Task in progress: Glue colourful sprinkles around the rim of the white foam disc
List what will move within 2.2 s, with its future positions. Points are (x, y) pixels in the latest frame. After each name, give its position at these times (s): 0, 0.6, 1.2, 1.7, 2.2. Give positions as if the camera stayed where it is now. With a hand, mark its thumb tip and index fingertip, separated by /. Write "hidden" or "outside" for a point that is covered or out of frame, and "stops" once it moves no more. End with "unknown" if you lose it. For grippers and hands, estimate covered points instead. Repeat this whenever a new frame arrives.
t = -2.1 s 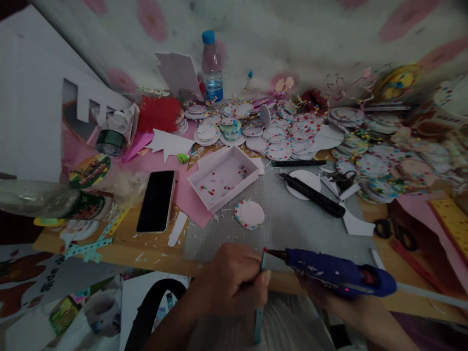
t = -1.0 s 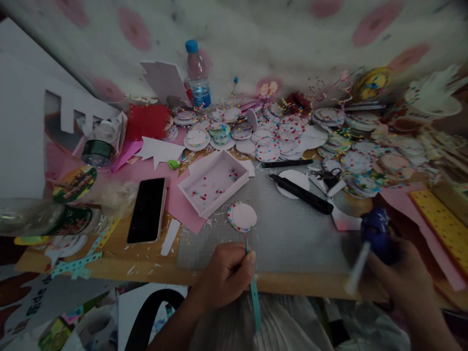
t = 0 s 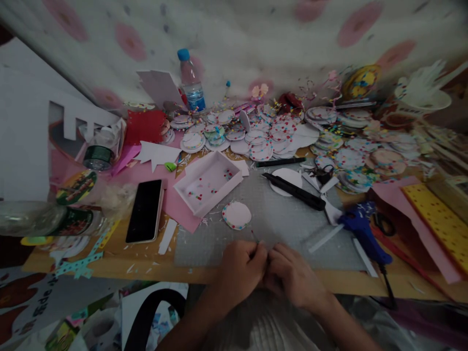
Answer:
teal tweezers: (261, 256) (269, 244) stops
tiny red sprinkle: (252, 231) (249, 221) stops
left hand: (265, 241)/(257, 268) (245, 258)/(248, 232) (250, 259)/(249, 229) unknown
right hand: (273, 266)/(273, 283) (266, 242)/(271, 244) stops

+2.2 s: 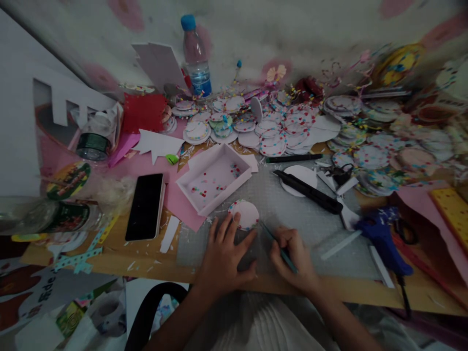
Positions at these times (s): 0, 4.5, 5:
teal tweezers: (278, 247) (276, 183) (266, 162)
pale pink sprinkle tray: (214, 178) (226, 185) (224, 186)
right hand: (275, 243)/(281, 248) (261, 183)/(252, 172) (247, 162)/(241, 161)

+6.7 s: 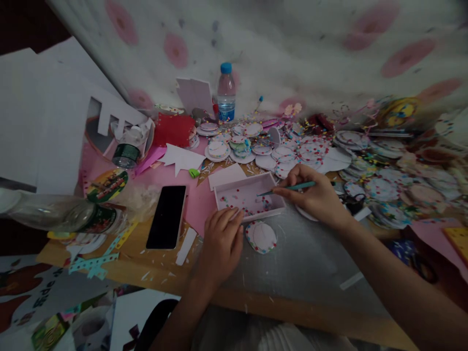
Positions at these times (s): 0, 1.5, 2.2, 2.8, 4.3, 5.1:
teal tweezers: (288, 189) (315, 223) (357, 306) (335, 297) (355, 295) (294, 312)
tiny teal sprinkle: hidden hidden hidden (281, 277) (297, 264) (272, 264)
left hand: (240, 228)/(247, 212) (241, 233)/(246, 237) (273, 273)/(281, 282) (276, 279)/(285, 291) (258, 259)/(251, 240) (287, 275)/(290, 306)
right hand: (274, 190)/(295, 187) (308, 219)/(313, 222) (337, 292)/(355, 303) (317, 287)/(337, 295) (341, 286)/(374, 304) outside/(305, 341)

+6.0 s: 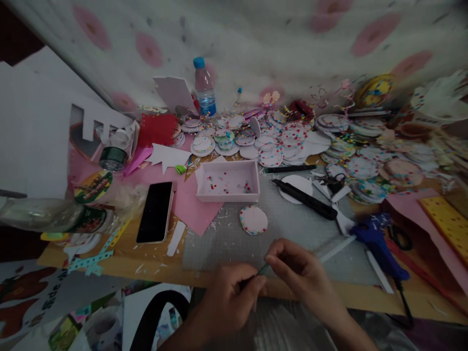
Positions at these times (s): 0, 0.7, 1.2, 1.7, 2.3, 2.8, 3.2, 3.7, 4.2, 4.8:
blue hot glue gun: (371, 231) (372, 233) (362, 242) (345, 257) (337, 269) (338, 268) (338, 269) hidden hidden (379, 236)
teal tweezers: (250, 281) (234, 259) (231, 254) (233, 260) (241, 274) (243, 273) (244, 273) (242, 269) (243, 273) (272, 279)
tiny teal sprinkle: (267, 262) (247, 235) (243, 231) (248, 235) (259, 249) (261, 247) (261, 248) (256, 245) (255, 237) (276, 241)
left hand: (263, 274)/(257, 301) (246, 251)/(243, 276) (242, 248)/(240, 270) (242, 256)/(243, 279) (249, 271)/(251, 301) (249, 269)/(252, 299) (250, 269)/(252, 300) (248, 266)/(251, 294) (254, 257)/(258, 282) (273, 257)/(265, 276)
right hand: (270, 256)/(267, 262) (364, 245)/(382, 246) unknown

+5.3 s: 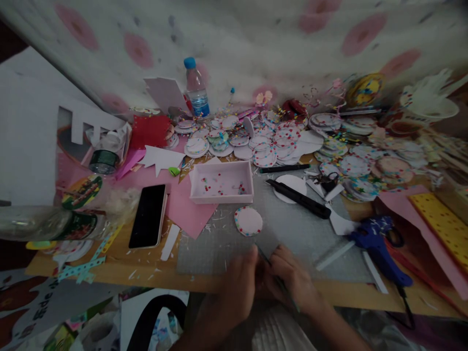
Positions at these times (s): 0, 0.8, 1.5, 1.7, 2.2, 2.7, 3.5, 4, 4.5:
teal tweezers: (276, 277) (290, 246) (287, 245) (288, 246) (289, 246) (286, 244) (290, 246) stops
tiny teal sprinkle: (256, 245) (262, 226) stops
left hand: (255, 247)/(264, 277) (259, 269)/(261, 239) (260, 266)/(261, 238) (260, 266)/(261, 237) (257, 265)/(258, 231) stops
right hand: (273, 264)/(276, 283) (278, 237)/(284, 243) (277, 237)/(282, 244) (278, 237)/(283, 244) (278, 237)/(283, 244) (277, 236)/(281, 242) (279, 239)/(283, 245) stops

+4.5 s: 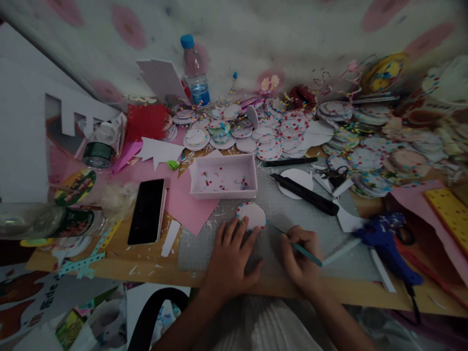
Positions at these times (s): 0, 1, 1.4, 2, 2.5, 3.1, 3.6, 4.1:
teal tweezers: (297, 245) (299, 243) (297, 234) (287, 233) (288, 231) (289, 229) (289, 229) (293, 228)
left hand: (258, 263)/(260, 228) (258, 262)/(259, 228) (227, 234)/(230, 218) (239, 225)/(245, 208) (241, 228)/(246, 209) (244, 231)/(245, 210) (246, 235)/(247, 211) (241, 232)/(242, 207)
right hand: (286, 237)/(292, 245) (287, 234)/(294, 240) (288, 228)/(281, 220) (278, 230)/(271, 221) (279, 228)/(272, 220) (279, 226)/(272, 220) (278, 226)/(272, 220) (284, 225)/(277, 218)

